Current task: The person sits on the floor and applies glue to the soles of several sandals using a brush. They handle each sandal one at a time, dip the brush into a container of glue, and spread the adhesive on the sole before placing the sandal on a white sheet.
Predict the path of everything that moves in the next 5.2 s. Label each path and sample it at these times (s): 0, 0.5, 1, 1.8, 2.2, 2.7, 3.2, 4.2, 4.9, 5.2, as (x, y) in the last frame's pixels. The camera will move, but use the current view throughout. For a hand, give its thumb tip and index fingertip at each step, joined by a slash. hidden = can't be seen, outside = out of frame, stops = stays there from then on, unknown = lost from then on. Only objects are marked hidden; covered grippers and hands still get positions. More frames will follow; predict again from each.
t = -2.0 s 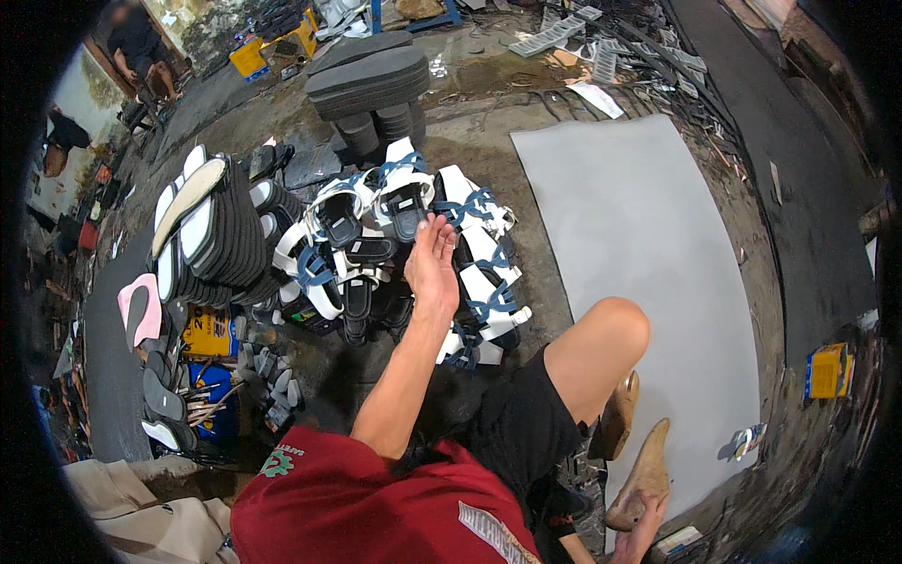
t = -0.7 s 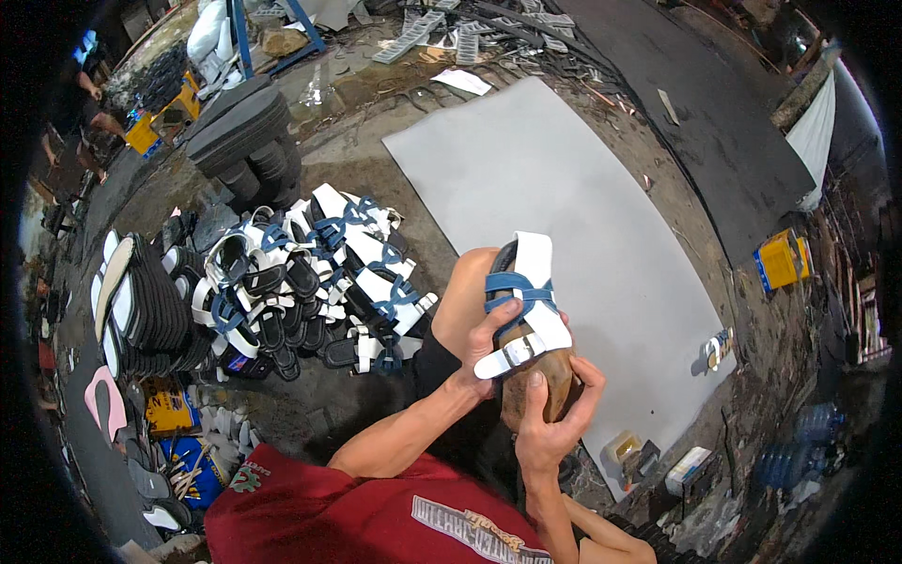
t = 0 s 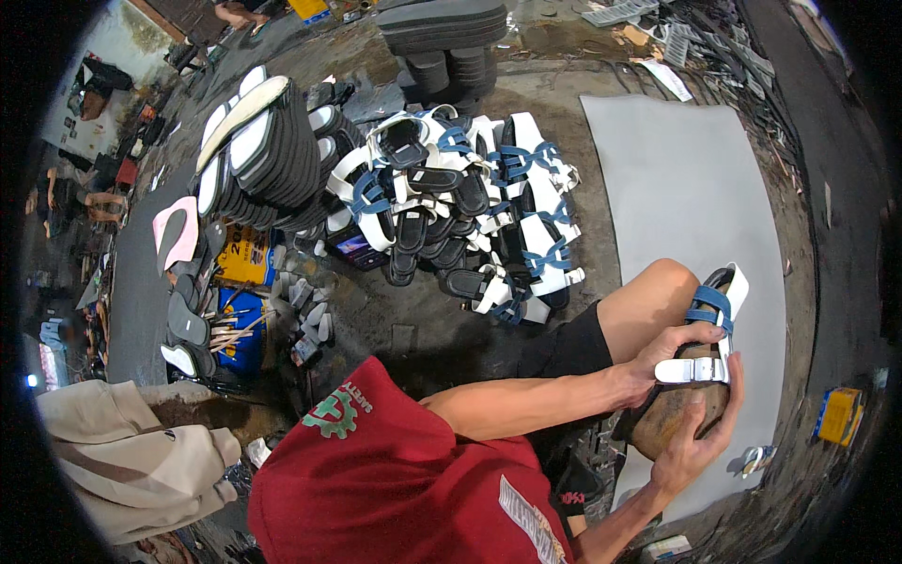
white and blue strapped sandal: (705, 327) (711, 339) (729, 327) (658, 427) (666, 413) (674, 448) (639, 483) (646, 452) (671, 436) (673, 454)
wooden shoe last: (681, 398) (693, 400) (704, 374) (604, 450) (624, 432) (635, 452) (600, 483) (597, 468) hidden hidden
orange-handled glue brush: hidden hidden hidden (644, 525) (625, 515) (622, 521) (618, 516) (656, 516) (634, 531) (653, 528)
left hand: (715, 326)/(718, 340) (717, 330)/(721, 345) (721, 312)/(730, 330) (683, 387)/(677, 410) (689, 373)/(679, 403) (699, 421)/(692, 441) (666, 456)/(646, 478) (674, 415)/(663, 437) (704, 393)/(695, 419) (708, 410)/(694, 434)
right hand: (705, 392)/(737, 359) (734, 414)/(744, 392) (715, 382)/(745, 356) (622, 488)/(621, 479) (631, 507)/(622, 502) (627, 510)/(618, 501) (621, 509)/(610, 499) (645, 503)/(637, 508) (633, 514)/(612, 516) (650, 524)/(643, 512)

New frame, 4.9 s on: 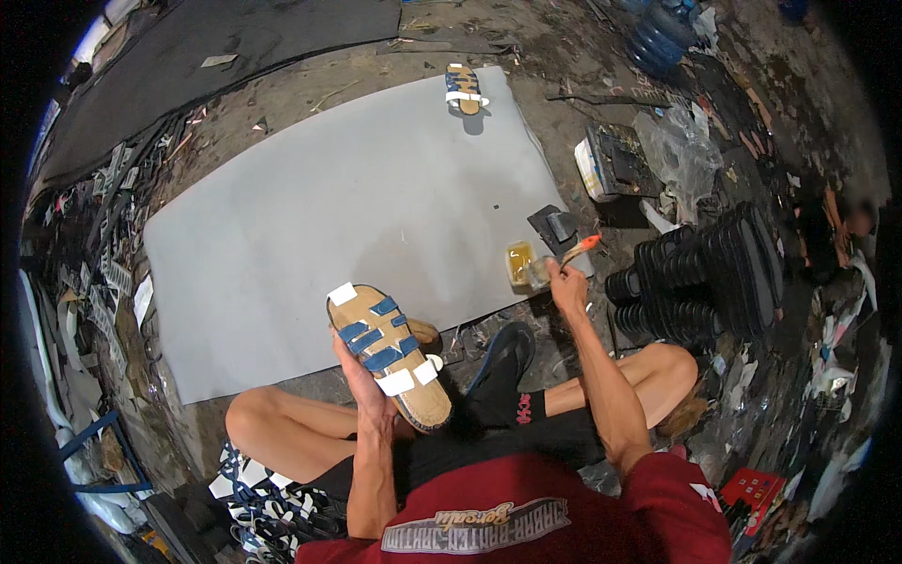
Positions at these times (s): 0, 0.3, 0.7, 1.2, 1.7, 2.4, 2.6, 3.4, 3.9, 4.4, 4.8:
white and blue strapped sandal: (388, 352) (400, 359) (443, 365) (431, 366) (430, 377) (420, 388) (423, 387) (401, 392) (400, 384) (378, 394) (393, 382)
orange-handled glue brush: (564, 258) (545, 262) (525, 321) (523, 358) (507, 364) (534, 309) (494, 311) (491, 311) (472, 305) (471, 299) (437, 314)
left hand: (332, 329)/(371, 309) (339, 333)/(384, 313) (382, 336)/(426, 318) (390, 357)/(411, 310) (382, 369)/(401, 309) (356, 377)/(403, 335) (356, 373)/(406, 340) (345, 347)/(401, 339) (336, 340)/(388, 328) (315, 353)/(371, 336) (326, 344)/(376, 331)
right hand: (545, 259)/(555, 276) (547, 253)/(534, 262) (476, 329)/(485, 311) (476, 354)/(483, 338) (451, 352)/(463, 330) (473, 312)/(479, 300) (455, 325)/(462, 307) (487, 333)/(485, 318) (448, 350)/(438, 332) (453, 320)/(447, 295) (421, 354)/(415, 326)

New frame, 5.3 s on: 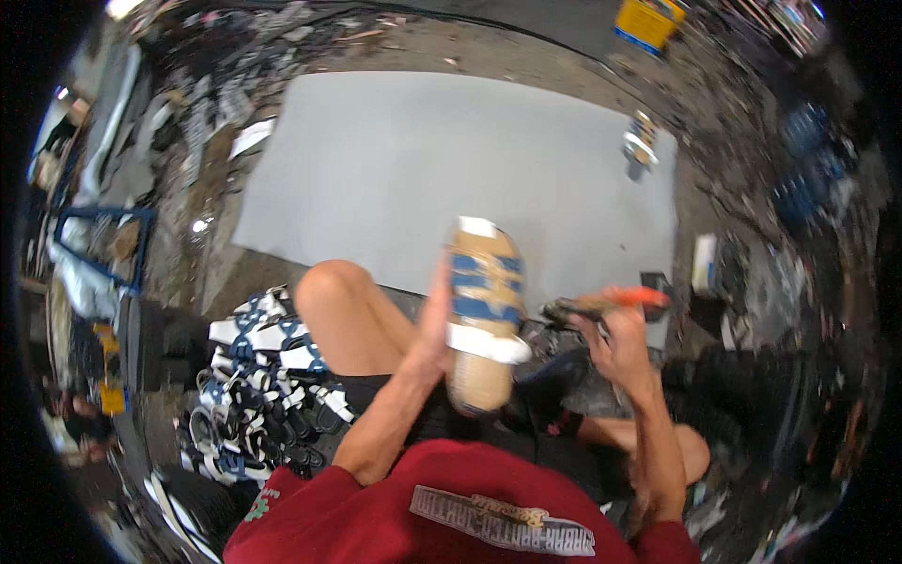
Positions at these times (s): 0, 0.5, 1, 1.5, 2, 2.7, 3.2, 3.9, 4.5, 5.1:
white and blue strapped sandal: (485, 310) (472, 296) (462, 284) (516, 295) (500, 295) (503, 305) (505, 312) (496, 295) (486, 280) (485, 289)
wooden shoe last: hidden (469, 361) (444, 363) hidden hidden hidden hidden hidden hidden hidden
orange-handled glue brush: (603, 303) (642, 297) (647, 311) (651, 282) (650, 290) (625, 286) (636, 261) (613, 260) (583, 295) (644, 254)
left hand: (443, 251)/(489, 257) (444, 292)/(467, 280) (423, 272)/(465, 274) (480, 275)/(522, 278) (463, 277)/(508, 276) (468, 287)/(506, 287) (480, 305)/(502, 281) (468, 288)/(489, 268) (456, 267)/(483, 254) (445, 270)/(490, 266)
right hand: (574, 306)/(584, 296) (629, 296)/(638, 309) (632, 310)/(633, 327) (633, 294)/(618, 284) (590, 310)/(595, 294) (573, 302)/(573, 281) (577, 276)/(575, 256) (561, 270)/(552, 258) (529, 308)/(533, 291) (575, 278)/(577, 257)

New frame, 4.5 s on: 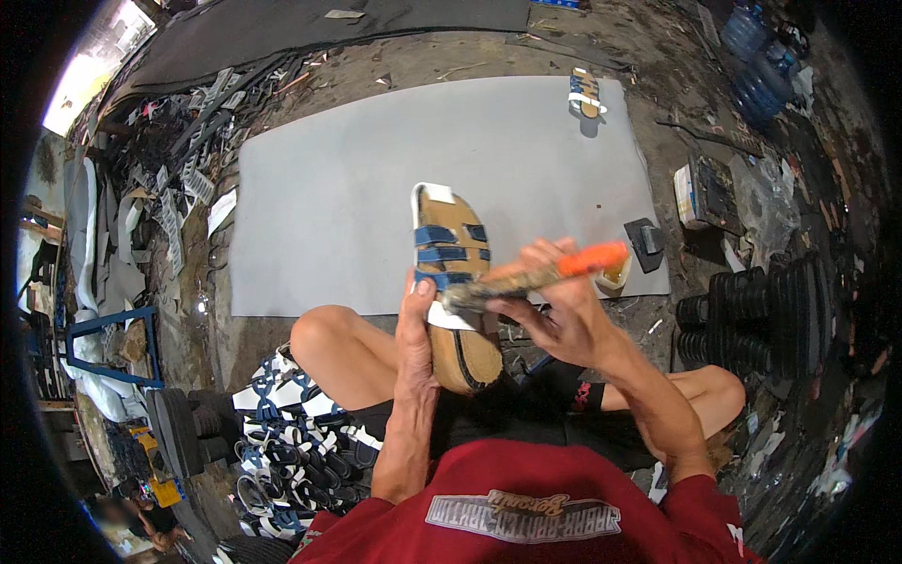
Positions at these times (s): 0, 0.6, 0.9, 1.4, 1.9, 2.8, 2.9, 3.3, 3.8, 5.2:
white and blue strapped sandal: (454, 285) (453, 295) (432, 292) (431, 278) (402, 279) (387, 272) (418, 272) (461, 275) (478, 242) (507, 117)
wooden shoe last: hidden hidden hidden hidden hidden (412, 342) (434, 338) (474, 344) (503, 294) hidden
orange-handled glue brush: (533, 278) (582, 218) (584, 220) (520, 292) (544, 259) (668, 256) (663, 283) (631, 282) stops
left hand: (419, 282)/(446, 261) (407, 289)/(453, 271) (387, 290)/(439, 274) (397, 281)/(431, 258) (361, 281)/(403, 254) (352, 280)/(385, 259) (383, 277)/(415, 259) (430, 274)/(455, 264) (457, 249)/(466, 242) (485, 107)/(490, 103)
right hand: (496, 302)/(495, 284) (529, 261)/(527, 239) (540, 266)/(542, 246) (479, 333)/(478, 306) (495, 307)/(501, 277) (672, 245)/(661, 249) (662, 270)/(657, 276) (632, 278)/(645, 291) (575, 300)/(586, 272) (575, 316)/(581, 311)

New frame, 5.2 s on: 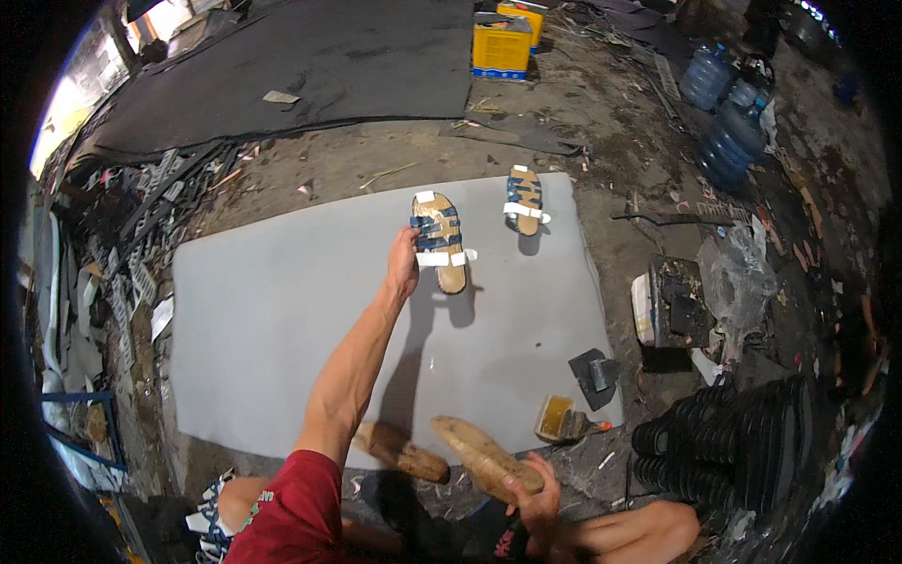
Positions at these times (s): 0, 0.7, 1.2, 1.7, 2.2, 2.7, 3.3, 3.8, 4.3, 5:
white and blue strapped sandal: (441, 241) (499, 211) stops
wooden shoe last: (488, 460) (478, 463) (457, 441) (319, 496) (348, 493) (376, 531) (362, 555) outside (328, 561) (356, 518)
white and blue strapped sandal: hidden hidden hidden hidden outside outside (147, 560) (249, 502) (255, 539) (298, 505)
left hand: (416, 229)/(424, 222) (471, 198)/(471, 203) (445, 431)/(423, 411) (303, 494)/(310, 468) (349, 506)/(343, 483) outside outside/(195, 557) outside/(340, 562) (284, 536)/(300, 500) (321, 498)/(329, 474)
right hand: (509, 481)/(519, 468) (509, 466)/(514, 459) (504, 455)/(476, 451) (472, 438)/(466, 409) (416, 512)/(423, 440) (397, 557)/(379, 524) outside/(377, 524) outside/(303, 556) outside/(326, 528) (382, 546)/(399, 490)

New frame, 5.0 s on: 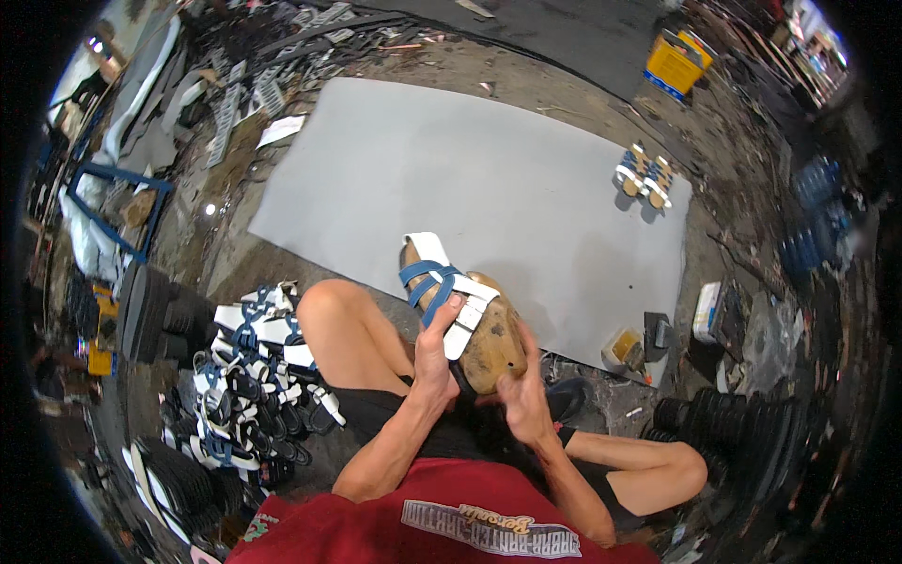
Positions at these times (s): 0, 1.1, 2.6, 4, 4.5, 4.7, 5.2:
orange-handled glue brush: (637, 367) (633, 362) (642, 340) (687, 367) (692, 364) (683, 361) (705, 348)
wooden shoe last: (479, 336) hidden (532, 382) hidden hidden hidden hidden
white and blue strapped sandal: (445, 296) (490, 390) (539, 346) (566, 372) (563, 364) (559, 364) (538, 355)
left hand: (461, 302)/(466, 289) (459, 337)/(499, 355) (512, 309)/(538, 319) (548, 351)/(563, 337) (545, 357)/(559, 323) (541, 361)/(554, 323) (513, 342)/(531, 321)
right hand: (503, 365)/(529, 321) (638, 354)/(627, 355) (628, 335)/(638, 339) (624, 352)/(632, 345) (631, 359)/(636, 352) (624, 349)/(631, 352) (653, 327)/(660, 328)

